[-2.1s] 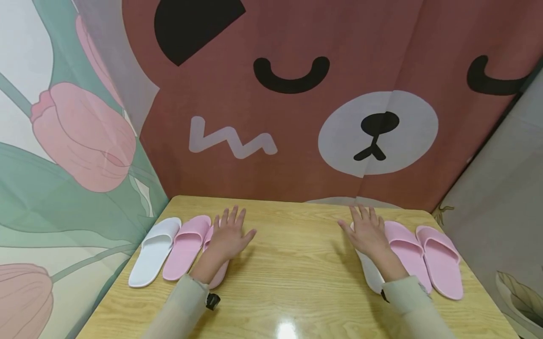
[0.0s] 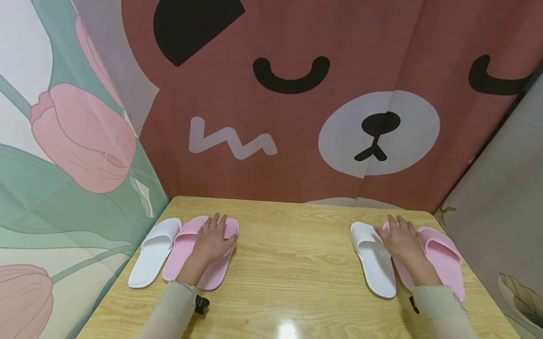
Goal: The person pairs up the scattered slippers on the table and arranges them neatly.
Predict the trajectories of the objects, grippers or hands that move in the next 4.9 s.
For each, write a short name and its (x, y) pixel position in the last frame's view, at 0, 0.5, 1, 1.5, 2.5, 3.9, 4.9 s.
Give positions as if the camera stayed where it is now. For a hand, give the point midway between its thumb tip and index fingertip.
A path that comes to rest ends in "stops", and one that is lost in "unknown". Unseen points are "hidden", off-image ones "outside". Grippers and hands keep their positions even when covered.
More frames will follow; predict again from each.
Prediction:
pink slipper: (408, 258) (408, 258) (408, 258) (407, 257) (407, 258) (404, 252) (402, 246)
right hand: (385, 220) (391, 222) (395, 225) (396, 227) (393, 231) (395, 224) (392, 218)

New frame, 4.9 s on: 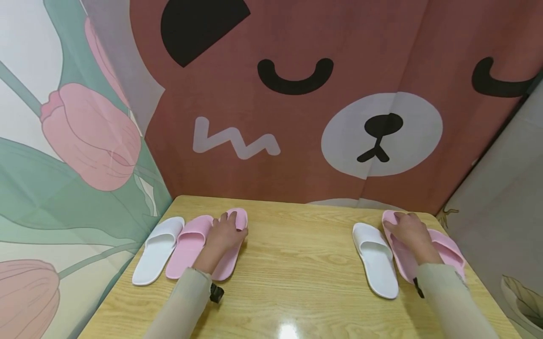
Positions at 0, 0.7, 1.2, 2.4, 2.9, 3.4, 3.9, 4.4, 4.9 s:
pink slipper: (228, 244) (230, 241) (232, 238) (240, 236) (243, 235) (245, 234) (249, 232) (252, 231) (255, 230)
pink slipper: (404, 247) (398, 244) (391, 241) (374, 237) (367, 236) (360, 233) (354, 231) (349, 230) (343, 230)
left hand: (243, 222) (244, 218) (246, 216) (253, 214) (256, 214) (258, 211) (262, 210) (265, 209) (268, 208)
right hand: (395, 219) (389, 215) (382, 214) (367, 210) (360, 209) (353, 207) (347, 206) (341, 205) (336, 205)

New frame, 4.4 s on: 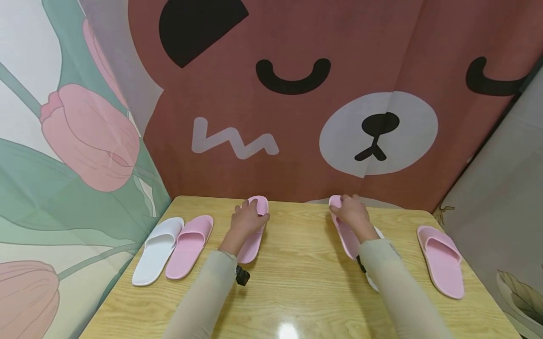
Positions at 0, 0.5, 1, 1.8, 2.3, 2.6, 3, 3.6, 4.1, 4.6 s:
pink slipper: (251, 230) (254, 229) (257, 228) (262, 227) (268, 229) (271, 229) (272, 228) (274, 230) stops
pink slipper: (347, 228) (342, 228) (336, 228) (329, 228) (324, 228) (322, 228) (319, 229) (312, 229) (308, 230) (306, 231)
left hand: (264, 208) (267, 207) (269, 207) (273, 206) (279, 208) (282, 208) (283, 208) stops
right hand: (340, 204) (335, 203) (329, 203) (323, 205) (318, 206) (316, 205) (314, 207) (309, 207) (305, 208) (302, 209)

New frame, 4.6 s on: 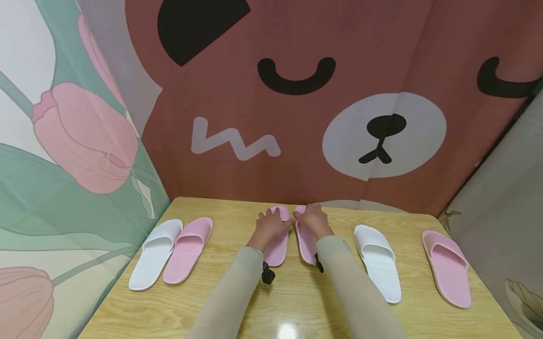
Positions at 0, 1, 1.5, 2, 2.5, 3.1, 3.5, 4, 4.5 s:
left hand: (287, 213) (287, 216) (286, 216) (285, 214) (281, 212) (273, 211) (265, 211) (255, 213) (244, 215)
right hand: (304, 212) (304, 217) (304, 216) (305, 212) (306, 208) (313, 204) (319, 203) (331, 204) (347, 207)

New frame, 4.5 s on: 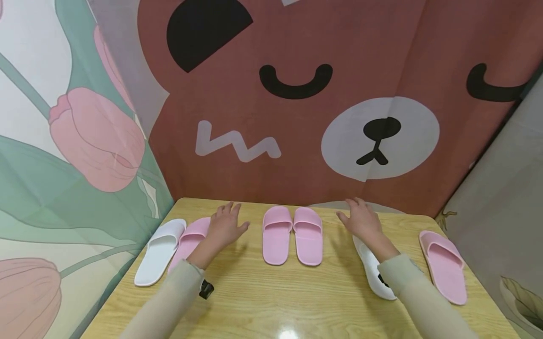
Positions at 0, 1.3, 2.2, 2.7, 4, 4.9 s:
left hand: (246, 214) (222, 219) (215, 224) (213, 227) (210, 231) (209, 230)
right hand: (345, 206) (387, 215) (410, 226) (416, 226) (432, 238) (435, 236)

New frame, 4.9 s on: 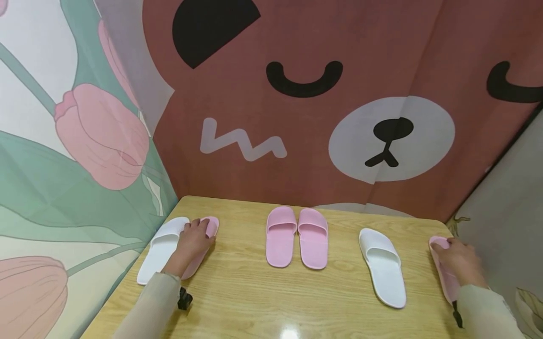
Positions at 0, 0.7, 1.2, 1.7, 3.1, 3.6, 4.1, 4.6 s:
pink slipper: (197, 248) (200, 248) (200, 248) (202, 248) (201, 247) (201, 244) (204, 241) (208, 239)
pink slipper: (451, 272) (450, 273) (449, 272) hidden (449, 270) (439, 261) (422, 251) (408, 244)
left hand: (212, 230) (215, 230) (216, 229) (216, 231) (215, 228) (214, 223) (217, 220) (220, 218)

